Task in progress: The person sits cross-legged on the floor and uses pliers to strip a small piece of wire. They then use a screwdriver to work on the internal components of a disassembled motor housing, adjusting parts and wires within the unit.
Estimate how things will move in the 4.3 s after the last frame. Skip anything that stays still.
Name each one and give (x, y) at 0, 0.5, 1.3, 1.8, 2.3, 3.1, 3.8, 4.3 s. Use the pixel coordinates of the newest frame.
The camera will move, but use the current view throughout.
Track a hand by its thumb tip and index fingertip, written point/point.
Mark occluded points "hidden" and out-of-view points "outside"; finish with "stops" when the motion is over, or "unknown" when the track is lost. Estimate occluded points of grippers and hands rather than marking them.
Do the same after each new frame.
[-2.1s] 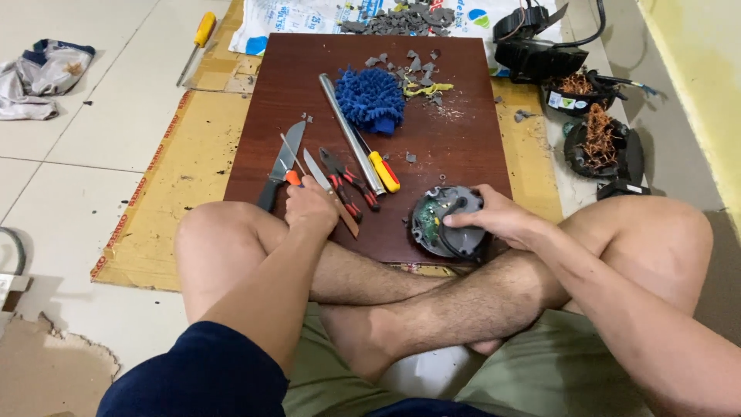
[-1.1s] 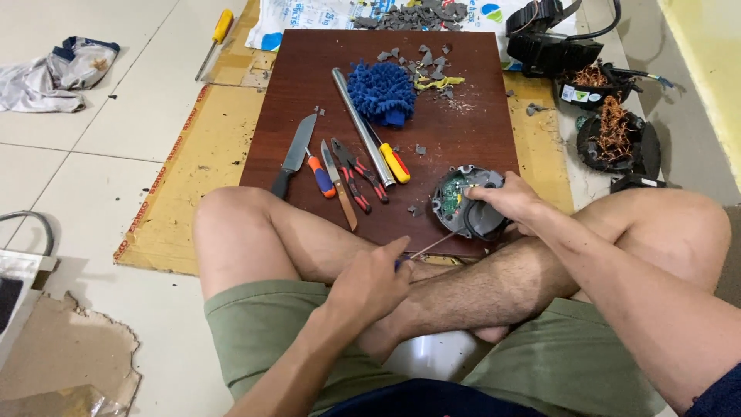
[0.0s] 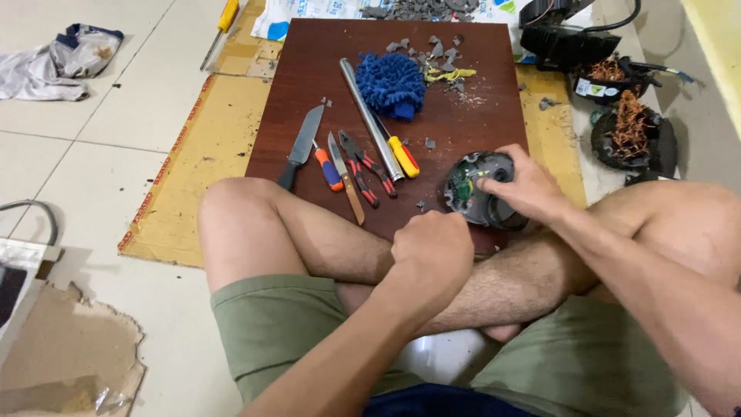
round black motor housing with green circuit board: (482, 189) (489, 185) (479, 194) (486, 187) (483, 193) (473, 206) stops
left hand: (453, 239)/(451, 241) (452, 228)/(449, 226) (430, 243)/(431, 246) (449, 247)/(447, 237) (439, 246)/(431, 246) (440, 237)/(435, 238) (432, 252)/(427, 251) (426, 254)/(430, 239)
right hand: (482, 184)/(497, 157) (491, 178)/(504, 161) (480, 188)/(499, 160) (490, 180)/(509, 156) (484, 187)/(511, 169) (468, 180)/(480, 163) (485, 174)/(492, 164) (492, 176)/(494, 172)

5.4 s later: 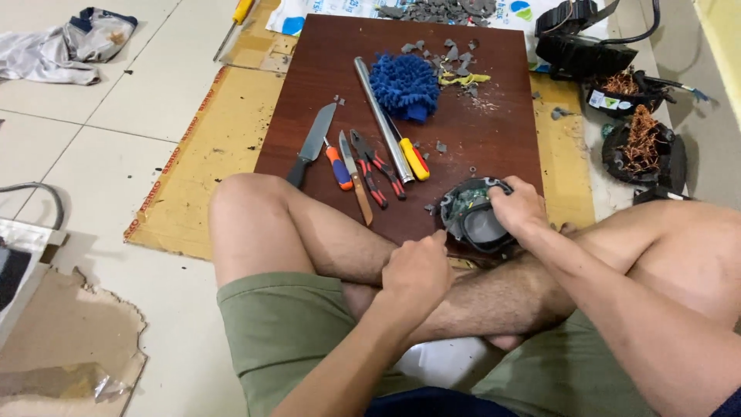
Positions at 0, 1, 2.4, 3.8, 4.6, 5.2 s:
round black motor housing with green circuit board: (476, 214) (487, 214) (506, 195) (497, 198) (504, 190) (508, 192)
long screwdriver with dark blue handle: (446, 229) (439, 241) (390, 185) (458, 243) (481, 223) (480, 228)
left hand: (441, 255)/(442, 245) (442, 247)/(439, 236) (392, 195)/(390, 186) (450, 248)/(458, 248) (478, 245)/(489, 245) (475, 251)/(475, 236)
right hand: (494, 189)/(500, 187) (492, 190)/(526, 201) (532, 168)/(537, 175) (495, 203)/(523, 168) (507, 194)/(528, 161) (510, 196)/(536, 169)

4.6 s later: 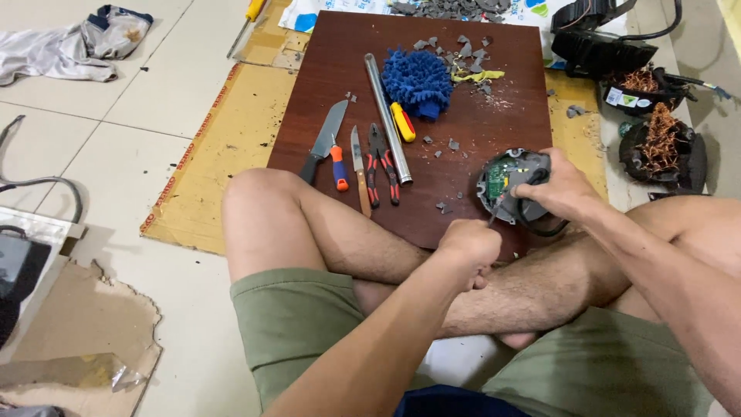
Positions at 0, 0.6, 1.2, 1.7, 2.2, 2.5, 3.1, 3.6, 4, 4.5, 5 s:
round black motor housing with green circuit board: (514, 189) (518, 191) (506, 201) (503, 203) (503, 202) (501, 206) (499, 209) (497, 200) (501, 191) stops
long screwdriver with dark blue handle: (491, 221) (489, 226) (472, 233) (469, 232) (472, 235) (446, 255) (444, 256) (465, 239) (455, 239) (458, 240) (475, 225)
left hand: (487, 244)/(498, 244) (484, 250)/(484, 234) (462, 240)/(471, 234) (462, 241)/(469, 238) (463, 249)/(471, 239) (438, 258)/(453, 245) (436, 256)/(447, 249) (475, 250)/(469, 236) (450, 249)/(453, 239) (457, 253)/(457, 246) (468, 245)/(466, 243)
right hand: (517, 193)/(539, 159) (520, 194)/(547, 167) (509, 204)/(534, 175) (504, 211)/(517, 171) (506, 207)/(524, 179) (503, 209)/(518, 182) (502, 216)/(515, 176) (500, 203)/(521, 178) (501, 195)/(527, 158) (503, 196)/(529, 158) (507, 194)/(526, 163)

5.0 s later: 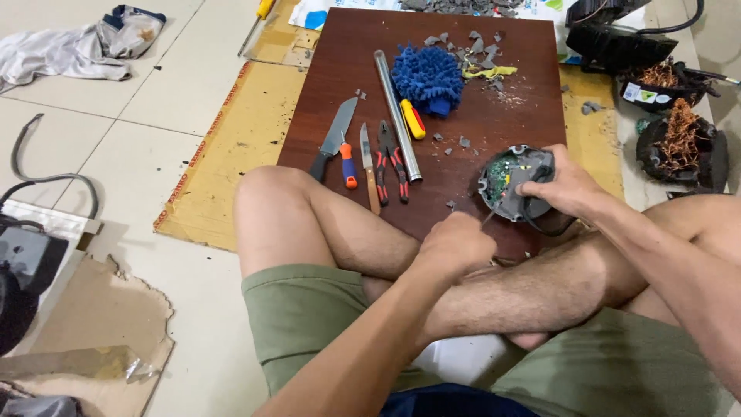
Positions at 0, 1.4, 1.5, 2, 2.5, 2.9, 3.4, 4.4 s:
round black motor housing with green circuit board: (516, 184) (502, 191) (504, 191) (505, 197) (518, 187) stops
long screwdriver with dark blue handle: (486, 220) (467, 232) (469, 233) (481, 234) (498, 225) (477, 213) (483, 223) (476, 228)
left hand: (479, 240)/(477, 238) (452, 250)/(464, 231) (453, 253)/(464, 234) (472, 257)/(474, 242) (502, 253)/(493, 248) (472, 241)/(474, 219) (475, 244)/(477, 237) (467, 246)/(469, 239)
right hand: (519, 189)/(539, 157) (505, 199)/(526, 160) (506, 198)/(526, 161) (510, 204)/(529, 168) (518, 190)/(537, 177) (517, 193)/(548, 168) (514, 194)/(546, 154) (520, 191)/(552, 160)

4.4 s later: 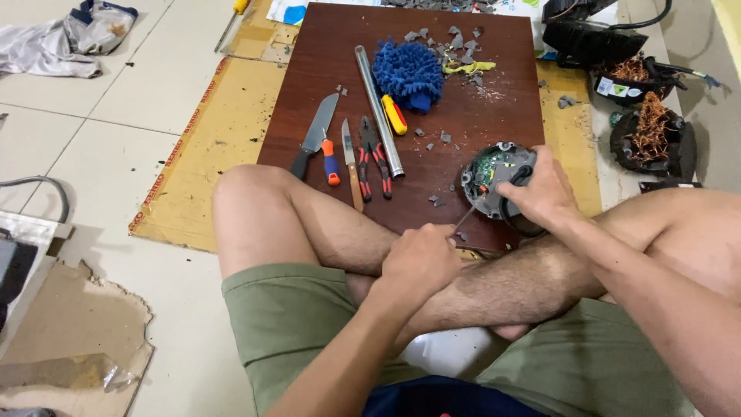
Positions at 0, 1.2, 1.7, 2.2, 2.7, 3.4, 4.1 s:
round black motor housing with green circuit board: (498, 181) (508, 178) (504, 179) (484, 191) (502, 185) (483, 196) (486, 188)
long screwdriver with dark blue handle: (459, 225) (474, 219) (464, 213) (467, 218) (470, 224) (428, 213) (434, 220)
left hand: (450, 243)/(453, 236) (472, 243)/(470, 230) (454, 235)/(452, 226) (482, 248)/(476, 250) (468, 244)/(470, 230) (404, 221)/(420, 211) (419, 227)/(417, 226)
right hand: (502, 187)/(532, 156) (510, 182)/(537, 159) (505, 184)/(538, 155) (490, 196)/(503, 161) (503, 189)/(535, 169) (489, 205)/(500, 167) (486, 193)/(513, 158)

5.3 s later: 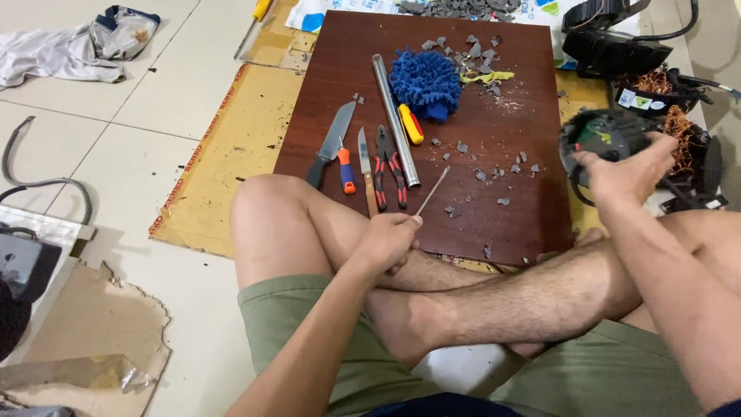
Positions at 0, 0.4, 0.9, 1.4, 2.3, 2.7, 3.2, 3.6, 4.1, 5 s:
round black motor housing with green circuit board: (604, 144) (610, 179) (615, 169) (624, 151) stops
long screwdriver with dark blue handle: (419, 212) (407, 191) (399, 198) (400, 190) (406, 190) (401, 190) stops
blue microfiber duster mitt: (425, 82) (425, 82) (423, 77) (519, 67) (547, 145) (511, 112) (444, 185) (487, 56) (499, 95) (517, 16)
left hand: (416, 219)/(419, 232) (409, 199)/(411, 215) (402, 203)/(408, 216) (401, 196)/(405, 206) (403, 196)/(412, 201) (401, 197)/(410, 200) (394, 192)/(407, 196) stops
right hand: (582, 159)/(652, 135) (632, 163)/(669, 183) (442, 128)/(439, 114) (534, 83)/(530, 53) (542, 168)/(587, 145) (505, 111)/(527, 94) (459, 226)/(433, 205) (496, 89)/(501, 67) (512, 119)/(511, 96) (532, 32)/(547, 27)

